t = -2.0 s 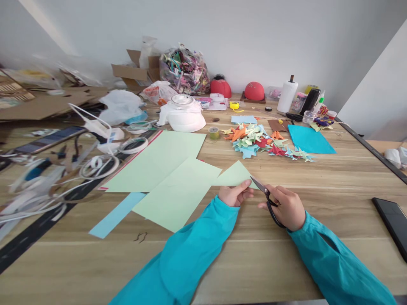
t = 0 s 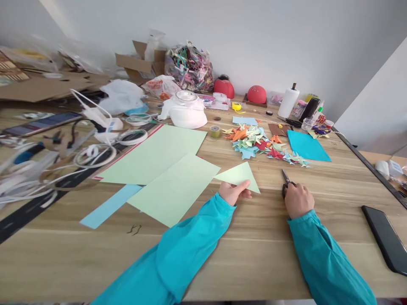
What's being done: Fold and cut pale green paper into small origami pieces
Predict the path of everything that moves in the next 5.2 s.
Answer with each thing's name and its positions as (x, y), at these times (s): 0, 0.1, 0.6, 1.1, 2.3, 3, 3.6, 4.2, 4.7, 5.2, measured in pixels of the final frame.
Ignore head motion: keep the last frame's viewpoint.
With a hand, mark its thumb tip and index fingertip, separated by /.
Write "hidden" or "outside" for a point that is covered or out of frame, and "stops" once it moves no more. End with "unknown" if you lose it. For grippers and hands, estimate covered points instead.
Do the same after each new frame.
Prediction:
small pale green paper piece: (240, 176) (240, 177) (247, 180) (245, 179) (253, 172) (254, 181) (252, 188) (255, 191) (259, 189) (259, 188)
black-handled scissors: (287, 184) (287, 184) (303, 191) stops
left hand: (253, 181)/(248, 181) (253, 181)/(248, 182) (260, 187)/(256, 188) (257, 184)/(252, 186) (247, 174)/(247, 176) (247, 173)/(243, 177) (251, 178)/(245, 183) (245, 186)/(246, 181) (257, 188)/(249, 179) (253, 185)/(249, 177)
right hand: (289, 189)/(289, 192) (290, 188)/(290, 190) (262, 193)/(262, 194) (264, 189)/(264, 198) (267, 189)/(266, 190) (258, 197)/(259, 197) (257, 200)/(258, 203) (271, 185)/(268, 194) (269, 187)/(266, 189) (275, 181)/(274, 181)

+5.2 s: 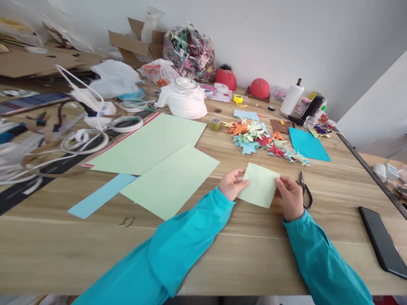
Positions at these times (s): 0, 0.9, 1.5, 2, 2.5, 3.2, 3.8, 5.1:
left hand: (254, 181)/(249, 173) (237, 187)/(248, 178) (244, 190)/(246, 192) (244, 181)/(245, 184) (241, 178)/(238, 180) (257, 205)/(260, 192) (258, 209)/(260, 193) (259, 208)/(258, 194)
right hand: (276, 179)/(275, 179) (273, 192)/(260, 184) (265, 192)/(265, 191) (266, 190)/(269, 182) (266, 190)/(271, 188) (268, 188)/(270, 183) (267, 189)/(265, 185) (266, 189)/(264, 185)

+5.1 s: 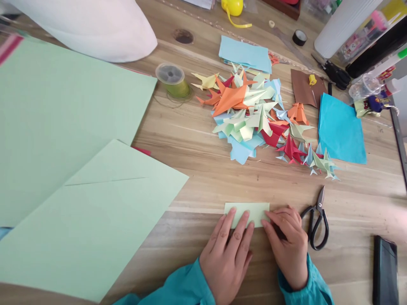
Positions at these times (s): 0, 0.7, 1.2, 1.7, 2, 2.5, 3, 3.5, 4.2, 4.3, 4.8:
small pale green paper piece: (247, 214) (247, 214) (247, 214) (247, 214) (248, 213) (247, 208) (249, 206) (251, 205) stops
left hand: (252, 250)/(254, 226) (251, 249)/(255, 224) (253, 252)/(255, 224) (253, 251)/(254, 223) (252, 250)/(253, 223) (251, 242)/(253, 216) (253, 236)/(254, 211) (230, 238)/(230, 210) (247, 230)/(249, 206) (247, 229)/(250, 206) (248, 218)/(248, 205)
right hand: (266, 221)/(265, 216) (267, 221)/(264, 216) (262, 228)/(260, 215) (261, 227)/(259, 215) (261, 226)/(259, 215) (261, 222)/(259, 214) (253, 225)/(256, 211) (257, 218)/(257, 205) (263, 227)/(260, 216) (273, 225)/(267, 215) (267, 221)/(265, 207)

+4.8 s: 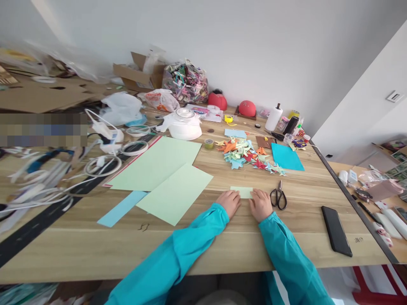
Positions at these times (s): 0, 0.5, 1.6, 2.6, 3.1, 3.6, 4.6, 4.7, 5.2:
small pale green paper piece: (242, 192) (244, 189) (241, 203) (239, 194) (240, 198) (236, 189) (242, 205) (243, 205) (245, 202)
left hand: (241, 203)/(240, 197) (239, 190)/(241, 192) (244, 193)/(243, 198) (235, 182)/(235, 183) (242, 186)/(241, 188) (233, 176)/(232, 181) (245, 193)/(243, 199) stops
right hand: (251, 200)/(249, 193) (250, 194)/(245, 189) (245, 190)/(245, 193) (244, 193)/(245, 195) (243, 193)/(245, 198) (249, 194)/(249, 198) (245, 190)/(246, 193) (244, 190)/(245, 194) (249, 186)/(250, 189)

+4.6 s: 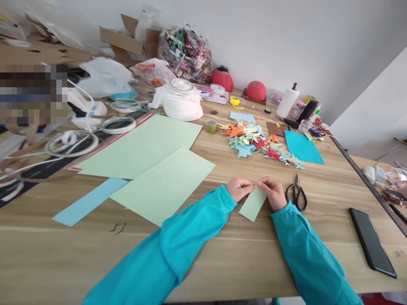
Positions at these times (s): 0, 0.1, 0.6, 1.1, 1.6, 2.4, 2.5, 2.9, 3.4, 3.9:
small pale green paper piece: (253, 202) (254, 203) (257, 199) (267, 188) (255, 201) (263, 191) (266, 189) (263, 190) (257, 195) (254, 183)
left hand: (257, 188)/(254, 194) (257, 188)/(254, 196) (256, 191)/(255, 197) (256, 186)/(253, 192) (258, 188)/(256, 195) (256, 189)/(256, 195) (256, 189)/(255, 195) (254, 182)/(252, 190) (259, 187)/(257, 190) (255, 178)/(252, 177)
right hand: (257, 184)/(258, 187) (256, 184)/(257, 188) (262, 179)/(263, 182) (275, 170)/(275, 176) (259, 180)/(260, 184) (272, 172)/(272, 179) (275, 170)/(274, 177) (272, 172)/(272, 179) (256, 186)/(260, 188) (263, 180)/(264, 182)

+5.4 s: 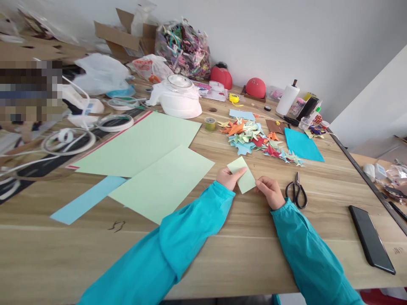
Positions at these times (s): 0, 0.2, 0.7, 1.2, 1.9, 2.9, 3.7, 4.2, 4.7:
small pale green paper piece: (242, 175) (243, 175) (241, 181) (243, 179) (254, 173) (260, 175) (258, 177) (255, 186) (256, 188)
left hand: (248, 168)/(245, 168) (255, 177)/(249, 172) (247, 165)/(245, 168) (239, 160)/(238, 164) (249, 166)/(242, 172) (256, 182)/(255, 175) (256, 177)/(254, 170) (256, 179)/(255, 179) (257, 182)/(255, 181)
right hand: (255, 182)/(255, 190) (252, 184)/(254, 191) (249, 190)/(254, 197) (255, 183)/(256, 189) (263, 181)/(259, 178) (261, 178)/(261, 178) (256, 181)/(258, 184) (257, 180)/(257, 178) (258, 179)/(258, 179)

